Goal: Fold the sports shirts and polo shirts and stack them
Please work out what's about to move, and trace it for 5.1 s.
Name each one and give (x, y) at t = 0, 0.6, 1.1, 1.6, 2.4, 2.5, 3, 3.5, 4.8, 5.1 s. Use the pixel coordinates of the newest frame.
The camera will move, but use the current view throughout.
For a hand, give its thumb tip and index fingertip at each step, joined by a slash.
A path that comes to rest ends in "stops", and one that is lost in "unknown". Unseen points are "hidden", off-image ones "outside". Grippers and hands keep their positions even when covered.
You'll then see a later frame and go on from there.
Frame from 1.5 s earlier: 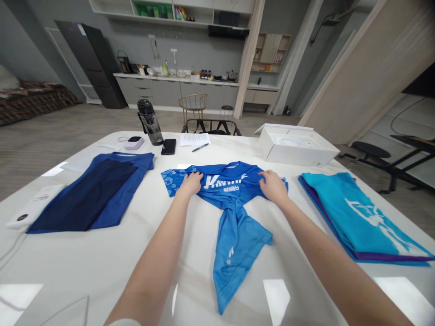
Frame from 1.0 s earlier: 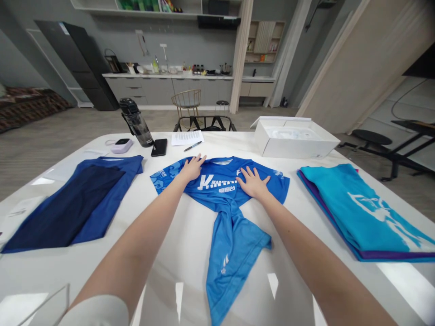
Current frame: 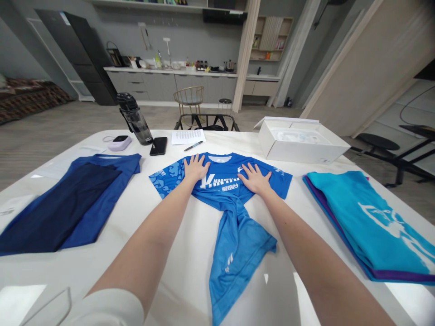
blue Yantai Marathon sports shirt: (230, 206) (230, 201) (233, 201) (231, 203) (222, 223) (219, 224) (207, 244) (210, 251) (222, 254) (222, 253)
left hand: (209, 162)/(204, 156) (209, 160)/(205, 154) (225, 192)/(224, 180) (225, 192)/(223, 180) (212, 265)/(229, 257) (203, 277)/(218, 270) outside outside (192, 324)/(193, 276) (205, 275)/(202, 241)
right hand: (239, 173)/(242, 165) (239, 170)/(243, 163) (245, 167)/(249, 162) (245, 208)/(252, 211) (223, 291)/(227, 259) (217, 294)/(223, 261) (259, 318)/(243, 317) outside outside outside

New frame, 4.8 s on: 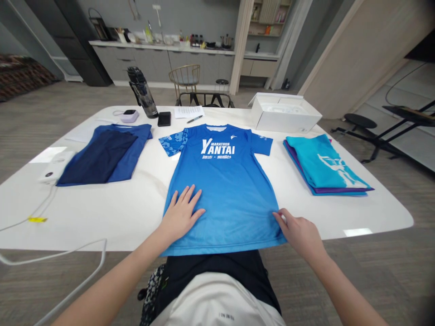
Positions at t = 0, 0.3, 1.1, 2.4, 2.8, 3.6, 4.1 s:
blue Yantai Marathon sports shirt: (220, 181) (220, 183) (219, 182) (220, 176) (222, 173) stops
left hand: (203, 210)/(202, 192) (209, 191)/(206, 176) (202, 148)/(196, 141) (201, 136)/(205, 131) (225, 132)/(227, 131) (227, 131)/(228, 129) (231, 123)/(232, 121)
right hand: (276, 217)/(280, 217) (280, 222)/(287, 226) (235, 149)/(240, 144) (237, 137)/(244, 134) (238, 137)/(244, 133) (246, 137)/(246, 134) (263, 134)/(267, 135)

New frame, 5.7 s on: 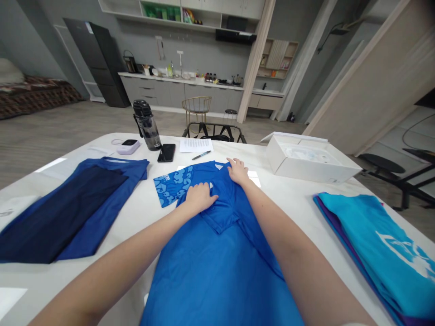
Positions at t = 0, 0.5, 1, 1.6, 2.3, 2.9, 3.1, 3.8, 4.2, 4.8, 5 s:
blue Yantai Marathon sports shirt: (211, 237) (215, 232) (210, 237) (211, 243) (209, 260) (214, 266) (216, 282) (208, 295) (214, 304) (210, 289) (210, 280)
left hand: (217, 195)/(209, 192) (203, 163)/(204, 160) (196, 179)/(200, 173) (214, 198)/(214, 186) (215, 206)/(222, 196) (246, 288)/(250, 275) (255, 308)/(260, 286) outside outside outside outside
right hand: (230, 166)/(228, 159) (236, 156)/(236, 157) (224, 173)/(224, 169) (223, 222)/(223, 205) (242, 283)/(240, 255) outside outside outside outside outside outside

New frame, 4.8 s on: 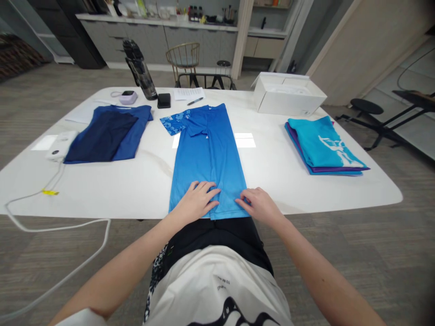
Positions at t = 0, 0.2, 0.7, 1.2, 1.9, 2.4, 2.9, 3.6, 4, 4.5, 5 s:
blue Yantai Marathon sports shirt: (207, 156) (207, 155) (206, 159) (206, 154) (205, 151) (206, 146) (214, 151) stops
left hand: (218, 201)/(221, 190) (216, 189)/(219, 176) (202, 144)/(200, 134) (171, 115)/(165, 112) (168, 112)/(167, 114) (188, 94)/(186, 97) (223, 110)/(222, 111) (216, 109)/(219, 109) (209, 111)/(213, 108) (211, 110)/(211, 110) (205, 105)/(205, 107)
right hand: (237, 201)/(242, 202) (233, 186)/(236, 187) (212, 141)/(212, 139) (208, 139)/(207, 131) (190, 109)/(185, 107) (196, 107)/(192, 109) (220, 107)/(218, 105) (214, 112)/(218, 108) (224, 110)/(225, 113) (226, 122)/(226, 121) (227, 107)/(228, 108)

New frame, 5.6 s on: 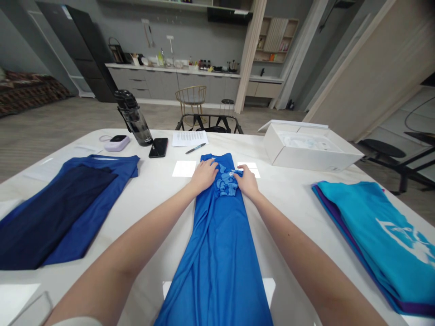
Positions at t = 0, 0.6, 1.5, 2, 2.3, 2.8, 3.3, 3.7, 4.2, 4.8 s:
blue Yantai Marathon sports shirt: (219, 225) (218, 234) (216, 265) (215, 280) (213, 285) (218, 282) (219, 293) (223, 290) stops
left hand: (218, 169)/(219, 164) (220, 192)/(220, 180) (202, 257)/(203, 235) (168, 309)/(165, 299) outside/(171, 317) outside outside outside outside outside
right hand: (236, 174)/(238, 168) (223, 188)/(222, 179) (221, 231)/(226, 209) (195, 262)/(189, 254) (194, 272)/(187, 269) (218, 310)/(209, 298) outside outside outside outside

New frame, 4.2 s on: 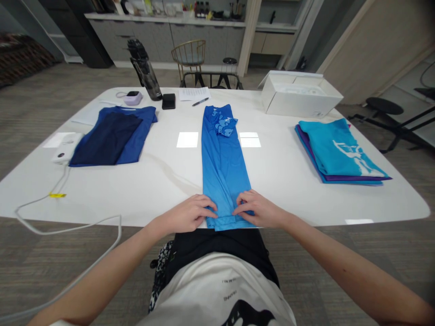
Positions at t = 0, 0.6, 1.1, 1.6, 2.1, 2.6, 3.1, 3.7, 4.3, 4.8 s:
blue Yantai Marathon sports shirt: (224, 161) (224, 161) (226, 159) (224, 148) (222, 136) (220, 126) (220, 134) (220, 132) (220, 127) (221, 126)
left hand: (203, 214)/(220, 222) (206, 215)/(217, 224) (215, 199)/(218, 199) (219, 150)/(215, 154) (210, 121)/(213, 120) (207, 95)/(214, 97) unknown
right hand: (240, 214)/(234, 216) (256, 208)/(244, 219) (252, 196)/(248, 197) (237, 154)/(241, 156) (238, 121)/(237, 125) (232, 94)/(231, 100) (229, 102)/(231, 105) (221, 112)/(225, 109) (224, 131)/(223, 125) (227, 145)/(228, 137)

